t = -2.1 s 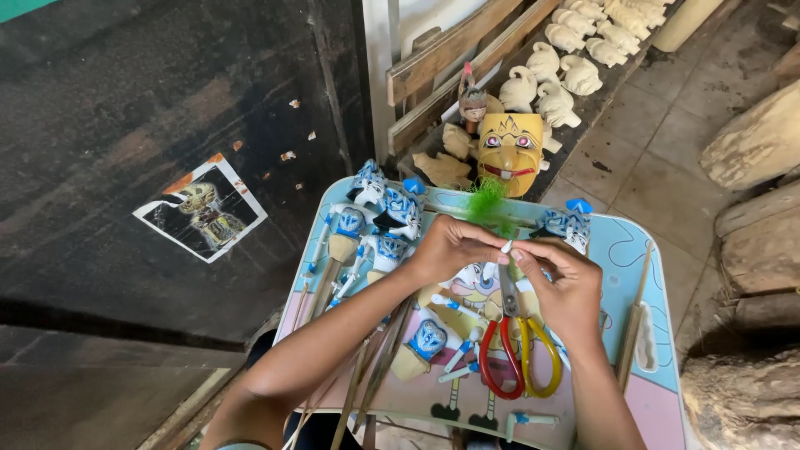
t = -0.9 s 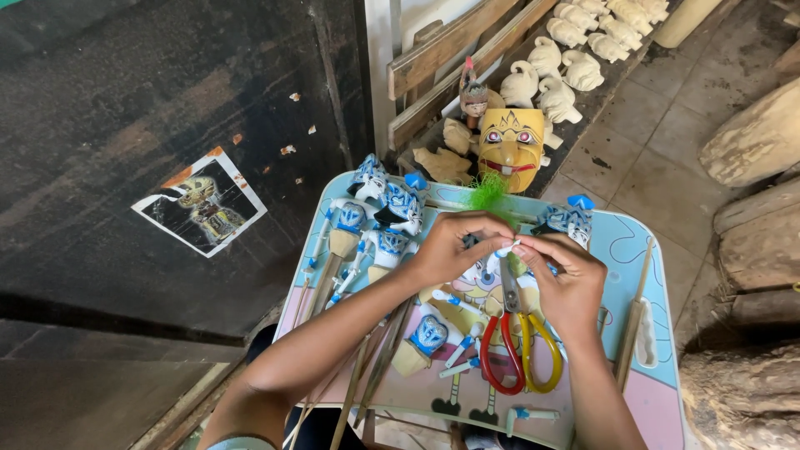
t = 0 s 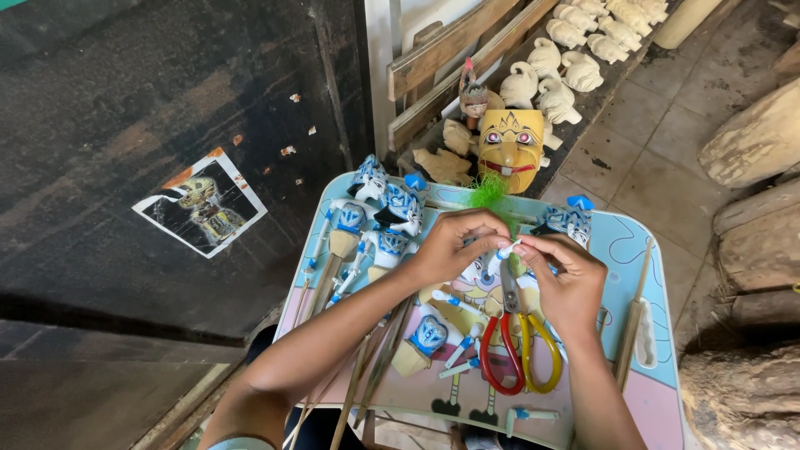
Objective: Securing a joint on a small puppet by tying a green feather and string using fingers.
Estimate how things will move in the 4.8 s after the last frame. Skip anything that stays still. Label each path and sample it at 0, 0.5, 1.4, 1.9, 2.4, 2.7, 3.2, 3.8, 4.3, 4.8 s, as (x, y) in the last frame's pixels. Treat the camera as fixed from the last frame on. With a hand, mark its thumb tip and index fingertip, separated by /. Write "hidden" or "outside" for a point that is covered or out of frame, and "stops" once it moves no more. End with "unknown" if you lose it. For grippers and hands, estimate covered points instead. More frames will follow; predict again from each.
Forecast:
white and blue puppet arm piece: (504, 252) (513, 244) (505, 245) (503, 253) (504, 253) (503, 254) (504, 255) (504, 268) stops
left hand: (508, 237)/(512, 232) (515, 247)/(521, 235) (507, 236)/(513, 220) (510, 242)/(514, 233) (508, 244)/(512, 231) (512, 241)/(514, 232) (507, 243)/(510, 242) (507, 245)/(511, 248) (509, 246)/(515, 244) (506, 253)/(509, 250)
right hand: (521, 244)/(522, 236) (519, 245)/(521, 234) (518, 244)/(522, 235) (511, 246)/(518, 232) (519, 241)/(522, 233) (516, 245)/(523, 236) (511, 248)/(515, 241) (516, 250)/(514, 251) stops

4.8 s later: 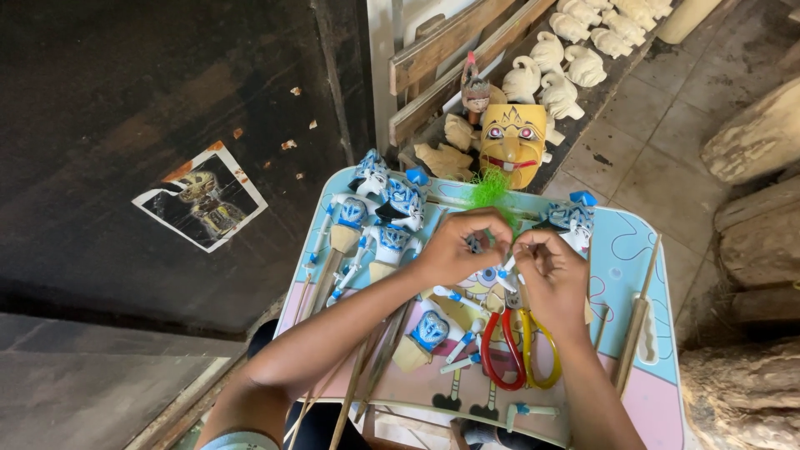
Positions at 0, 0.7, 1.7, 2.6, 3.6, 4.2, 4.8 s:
white and blue puppet arm piece: (506, 266) (510, 259) (515, 235) (516, 233) (512, 226) stops
left hand: (508, 249)/(511, 246) (508, 248)/(516, 246) (509, 242)/(509, 230) (511, 239)/(510, 231) (508, 232)/(503, 225) stops
right hand: (521, 250)/(518, 250) (523, 243)/(520, 238) (527, 238)/(526, 229) (543, 232)/(539, 229) (544, 233)/(545, 227) (526, 247)/(534, 233) (493, 299)/(492, 296)

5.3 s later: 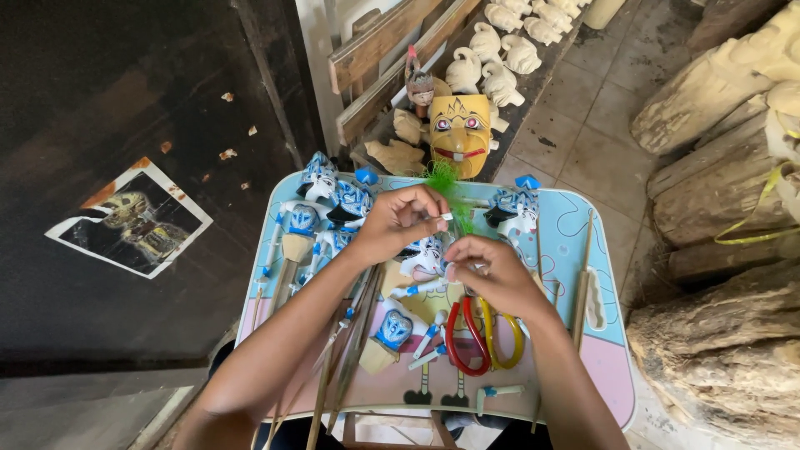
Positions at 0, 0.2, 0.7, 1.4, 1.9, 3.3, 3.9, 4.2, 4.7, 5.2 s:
white and blue puppet arm piece: (445, 217) (441, 216) (437, 214) (442, 217) (442, 216) (439, 215) (443, 213) (452, 217) (460, 234) (465, 242)
white and blue puppet arm piece with string: (418, 289) (416, 285) (462, 276) (453, 261) (460, 256) (459, 251) (459, 258) (464, 251) (453, 270) (453, 273)
left hand: (445, 225)/(439, 219) (442, 225)/(435, 218) (439, 220)/(433, 217) (444, 224)/(435, 219) (445, 224)/(435, 222) (440, 225)/(433, 226) (456, 232)/(445, 233) (467, 236)/(454, 233) (467, 246)/(456, 247) (470, 255)/(459, 253)
right hand: (454, 268)/(445, 260) (458, 259)/(455, 253) (474, 242)/(477, 246) (451, 250)/(455, 230) (474, 232)/(473, 224) (493, 222)/(492, 217) (474, 231)/(479, 222) (460, 233)/(475, 224) (482, 227)/(478, 223) (486, 225)/(480, 223)

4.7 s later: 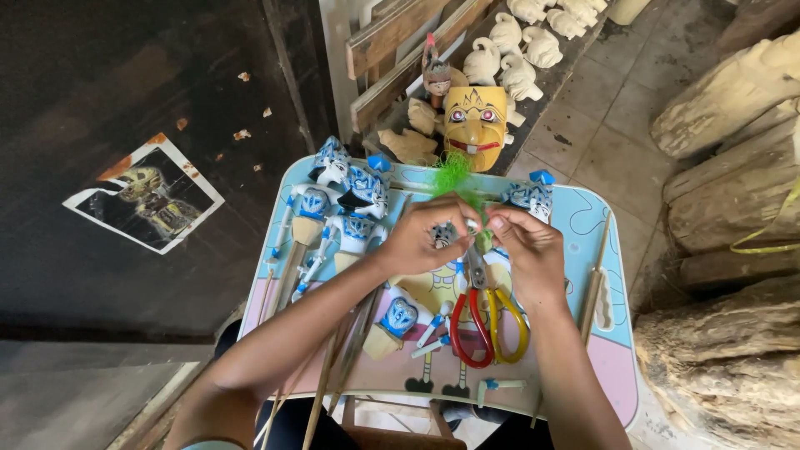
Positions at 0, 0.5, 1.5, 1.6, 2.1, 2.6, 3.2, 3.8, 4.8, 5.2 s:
white and blue puppet arm piece: (471, 224) (476, 233) (468, 232) (467, 231) (463, 231) (466, 239) (463, 234) (462, 241) (474, 252) (473, 245)
left hand: (478, 237)/(467, 237) (481, 246)/(470, 243) (476, 221)/(484, 210) (477, 221)/(483, 214) (471, 212)/(476, 212) (469, 214)/(473, 213) (475, 220)/(477, 213) (475, 225)/(477, 214) (466, 223)/(475, 223) (460, 209)/(469, 209)
right hand: (494, 219)/(490, 215) (498, 218)/(492, 216) (481, 226)/(498, 226) (481, 227)/(498, 229) (475, 229)/(485, 218) (474, 225)/(475, 218) (483, 217)/(481, 210) (472, 227)/(470, 223) (474, 232)/(469, 226) (474, 229)/(471, 218)

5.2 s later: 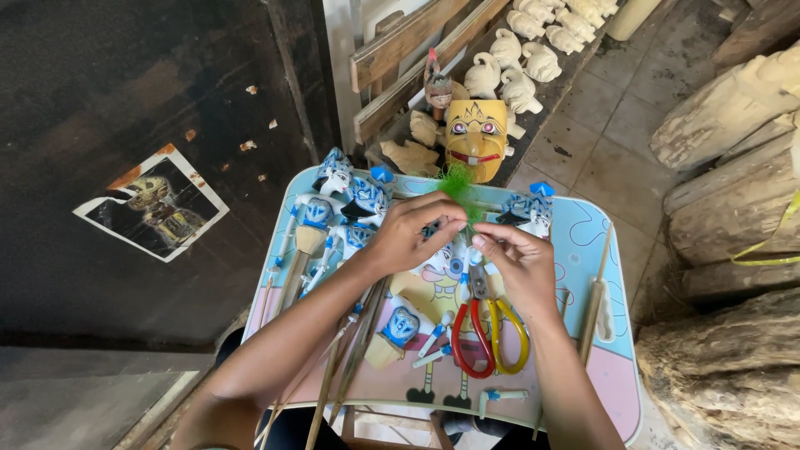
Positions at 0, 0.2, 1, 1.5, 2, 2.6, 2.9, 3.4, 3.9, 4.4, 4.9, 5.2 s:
left hand: (462, 219)/(471, 219) (462, 218)/(471, 216) (460, 219)/(466, 219) (467, 229)/(475, 227) (461, 223)/(469, 224) (470, 230)/(476, 230) (473, 230)/(478, 218) (470, 225)/(478, 220) (466, 230)/(464, 237) (465, 232)/(460, 240) (466, 229)/(459, 232) (469, 226)/(471, 227)
right hand: (476, 239)/(473, 229) (482, 238)/(477, 231) (483, 231)/(475, 228) (478, 232)/(479, 225) (484, 231)/(480, 226) (478, 231)/(474, 224) (486, 224)/(481, 225) (483, 228)/(477, 228) stops

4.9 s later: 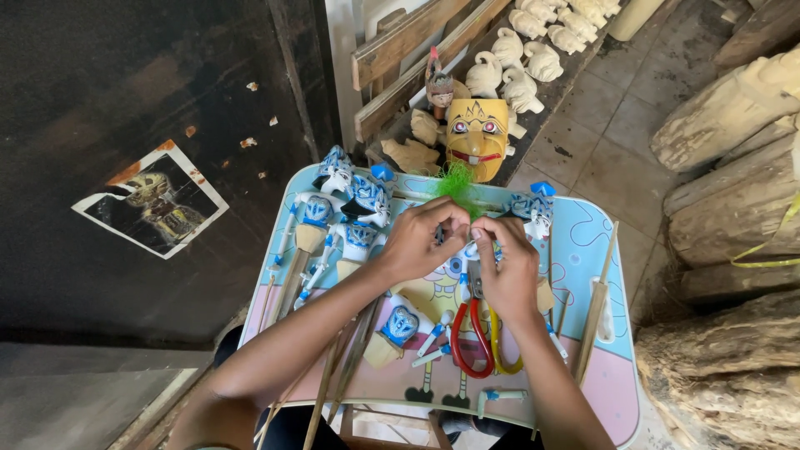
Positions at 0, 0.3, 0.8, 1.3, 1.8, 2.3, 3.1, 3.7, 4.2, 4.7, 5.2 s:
left hand: (467, 228)/(461, 231) (470, 225)/(473, 225) (474, 234)/(478, 233) (474, 234)/(472, 236) (466, 223)/(463, 228) (478, 241)/(485, 216) (459, 224)/(461, 226) (456, 215)/(465, 203) (464, 221)/(477, 216) (477, 243)/(473, 221) (478, 239)/(493, 235)
right hand: (481, 228)/(471, 229) (484, 231)/(473, 233) (487, 232)/(478, 231) (478, 236)/(471, 233) (478, 235)/(472, 230) (485, 232)/(477, 231) (483, 236)/(474, 237) (493, 229)/(483, 231) (487, 232)/(479, 232) (495, 225)/(488, 222) (494, 227)/(492, 220)

